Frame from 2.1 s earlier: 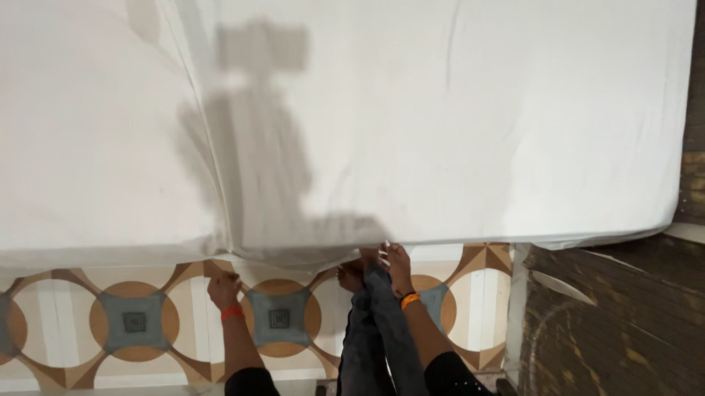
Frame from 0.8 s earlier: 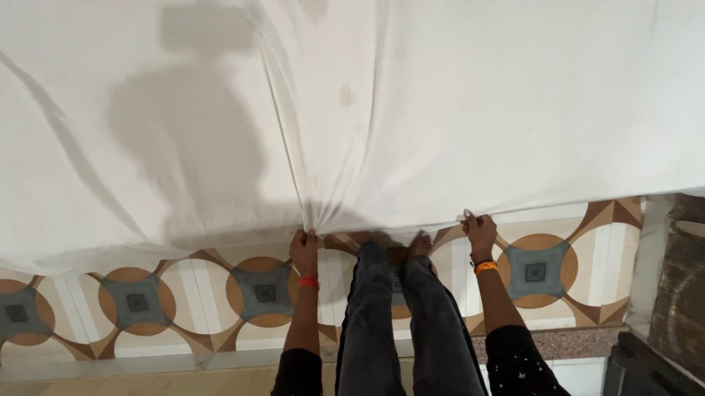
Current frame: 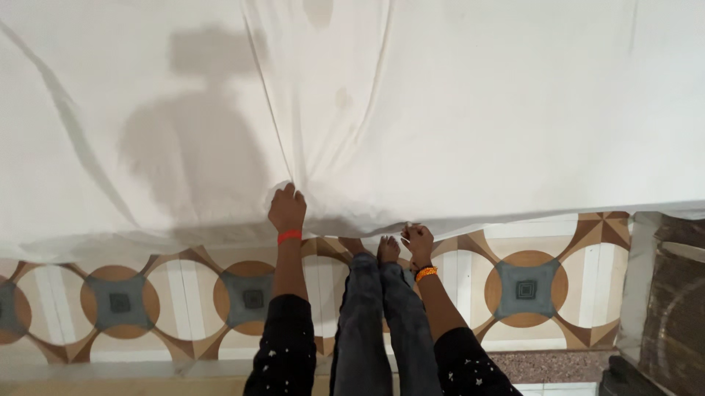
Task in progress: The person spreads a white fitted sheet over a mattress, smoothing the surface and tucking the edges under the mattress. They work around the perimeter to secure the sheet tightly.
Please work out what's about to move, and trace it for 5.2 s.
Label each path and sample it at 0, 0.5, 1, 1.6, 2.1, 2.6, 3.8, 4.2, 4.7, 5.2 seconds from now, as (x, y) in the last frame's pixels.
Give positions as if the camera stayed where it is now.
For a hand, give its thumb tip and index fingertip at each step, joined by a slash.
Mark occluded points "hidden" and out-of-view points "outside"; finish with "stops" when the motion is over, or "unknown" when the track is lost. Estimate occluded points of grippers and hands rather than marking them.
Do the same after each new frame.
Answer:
white bed sheet: (347, 119) (304, 115) (250, 124) (255, 129) (252, 116) (261, 94) (236, 126) (224, 133) (207, 136) (208, 133)
left hand: (298, 191)/(294, 191) (211, 225)/(192, 220) (185, 242)/(179, 232) (128, 228)/(110, 225) (94, 229)/(93, 228) (90, 223)/(78, 220) outside (8, 211)/outside outside outside
right hand: (411, 218)/(409, 221) (296, 248)/(293, 249) (265, 236)/(266, 244) (250, 241)/(249, 245) (238, 226)/(236, 229) (210, 217)/(209, 221) (166, 226)/(170, 240) (180, 216)/(184, 228) (180, 224)/(181, 238) (186, 234)/(189, 242)

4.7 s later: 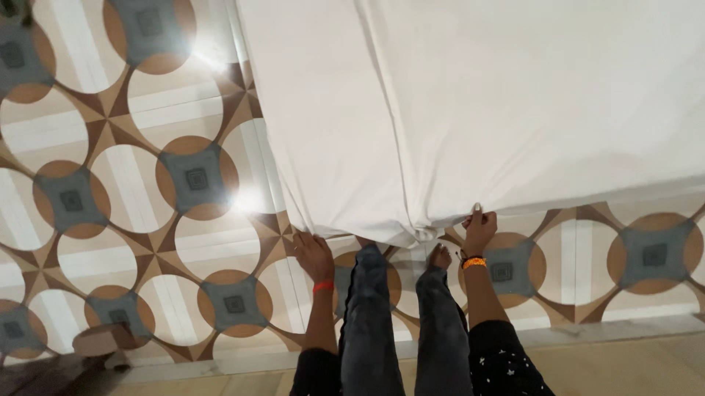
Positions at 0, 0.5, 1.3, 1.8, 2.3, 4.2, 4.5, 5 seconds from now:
white bed sheet: (474, 110) (464, 108) (456, 96) (464, 108) (454, 119) (471, 90) (469, 88) (527, 65)
left hand: (314, 237)/(309, 237) (283, 217)/(279, 215) (293, 176)/(291, 180) (294, 165)/(273, 159) (359, 183)/(335, 157) (526, 64)/(531, 40) (516, 267)/(522, 252) (537, 187)/(542, 178)
right hand: (479, 203)/(479, 217) (486, 212)/(485, 220) (447, 227)/(446, 228) (491, 252)/(505, 254) (393, 177)/(407, 145) (565, 51)/(578, 11) (586, 253)/(564, 227) (663, 159)/(654, 148)

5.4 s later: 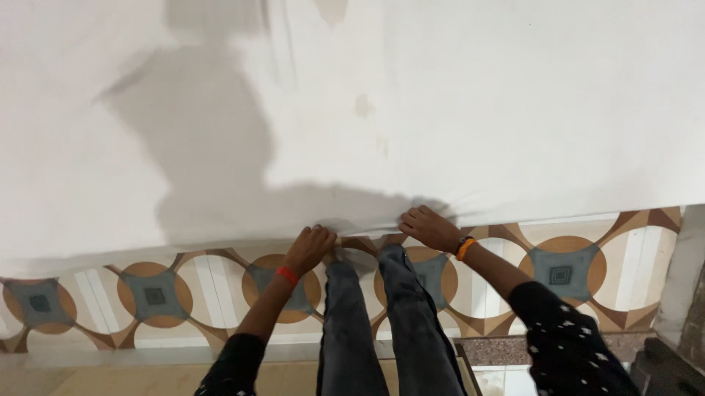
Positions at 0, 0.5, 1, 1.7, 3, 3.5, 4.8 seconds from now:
white bed sheet: (347, 119) (349, 117) (340, 104) (321, 104) (260, 109) (261, 99) (227, 138)
left hand: (325, 241)/(328, 236) (325, 228)/(325, 222) (291, 224)/(290, 215) (284, 236)/(282, 224) (215, 238)/(217, 231) (203, 239)/(202, 231) (123, 199)/(118, 197)
right hand: (410, 230)/(405, 226) (469, 229)/(467, 219) (402, 230)/(399, 217) (333, 230)/(326, 221) (278, 234)/(272, 226) (246, 247)/(242, 236) (181, 215)/(181, 206)

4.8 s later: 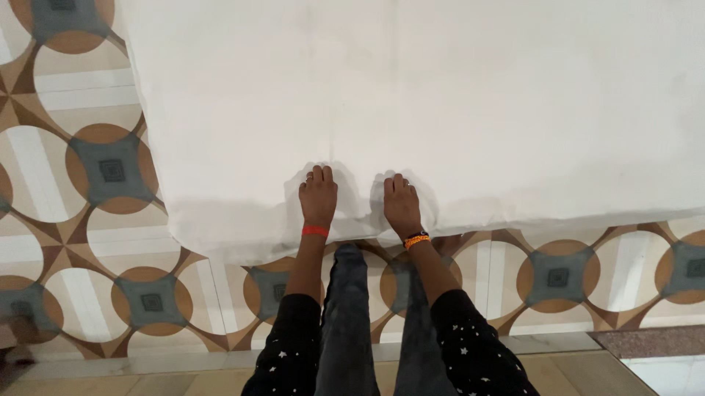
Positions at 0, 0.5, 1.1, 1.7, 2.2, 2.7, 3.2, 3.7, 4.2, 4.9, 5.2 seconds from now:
white bed sheet: (419, 116) (410, 127) (407, 125) (396, 123) (402, 119) (395, 109) (421, 105) (458, 105) (454, 99) (435, 83) (442, 68)
left hand: (326, 181)/(323, 179) (277, 168)/(264, 166) (233, 170)/(218, 169) (198, 167)/(196, 170) (200, 182)/(187, 180) (217, 236)/(222, 233) (235, 232)/(244, 245) (302, 216)/(302, 220) (375, 217)/(377, 196) (378, 221)/(372, 206) (374, 216)/(369, 194)
right hand: (391, 195)/(391, 186) (359, 187)/(366, 179) (320, 206)/(324, 193) (321, 201)/(320, 196) (306, 213)/(306, 198) (345, 229)/(345, 218) (353, 217)/(354, 204) (413, 207)/(406, 203) (435, 203)/(432, 194) (437, 206)/(443, 190) (427, 204)/(438, 177)

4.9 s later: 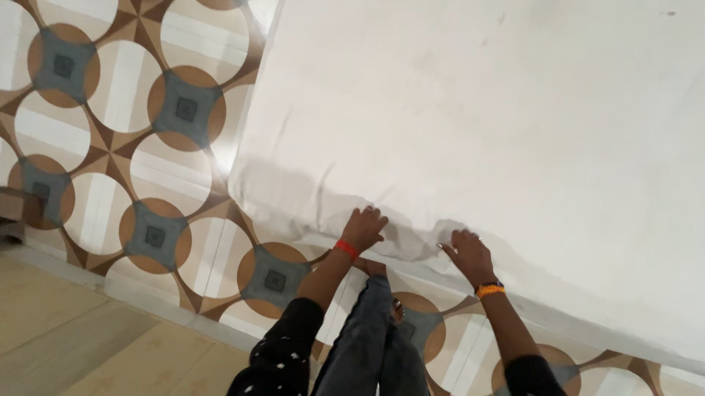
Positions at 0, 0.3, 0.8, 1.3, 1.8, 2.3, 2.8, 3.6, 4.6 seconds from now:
white bed sheet: (485, 148) (495, 140) (498, 141) (515, 144) (498, 151) (492, 162) (496, 154) (520, 127) (504, 136)
left hand: (380, 242)/(381, 227) (378, 236)/(382, 216) (377, 231)/(379, 211) (392, 240)/(381, 245) (399, 236)/(396, 249) (410, 244)/(397, 248) (421, 238)/(415, 241) (463, 189)/(459, 159) (397, 268)/(406, 245)
right hand: (438, 253)/(450, 242) (430, 247)/(450, 229) (431, 242)/(446, 219) (464, 272)/(458, 266) (482, 263)/(478, 266) (482, 266)/(479, 268) (477, 261)/(477, 265) (477, 197)/(499, 171) (422, 264)/(431, 239)

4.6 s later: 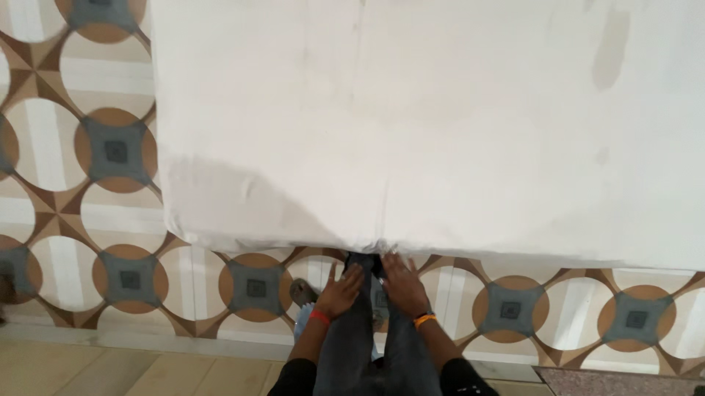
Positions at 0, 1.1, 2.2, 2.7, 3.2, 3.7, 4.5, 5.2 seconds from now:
white bed sheet: (430, 126) (393, 155) (389, 162) (392, 163) (403, 145) (406, 134) (389, 146) (381, 154)
left hand: (363, 282)/(365, 257) (371, 200)/(369, 175) (335, 231)/(335, 230) (281, 222)/(287, 225) (270, 223)/(280, 228) (270, 218)/(270, 219) (374, 141)/(364, 112) (370, 176)/(362, 149)
right hand: (383, 275)/(386, 248) (411, 196)/(418, 171) (423, 231)/(422, 237) (429, 233)/(424, 233) (428, 234)/(427, 233) (425, 226)/(427, 231) (410, 140)/(420, 111) (395, 157)/(406, 131)

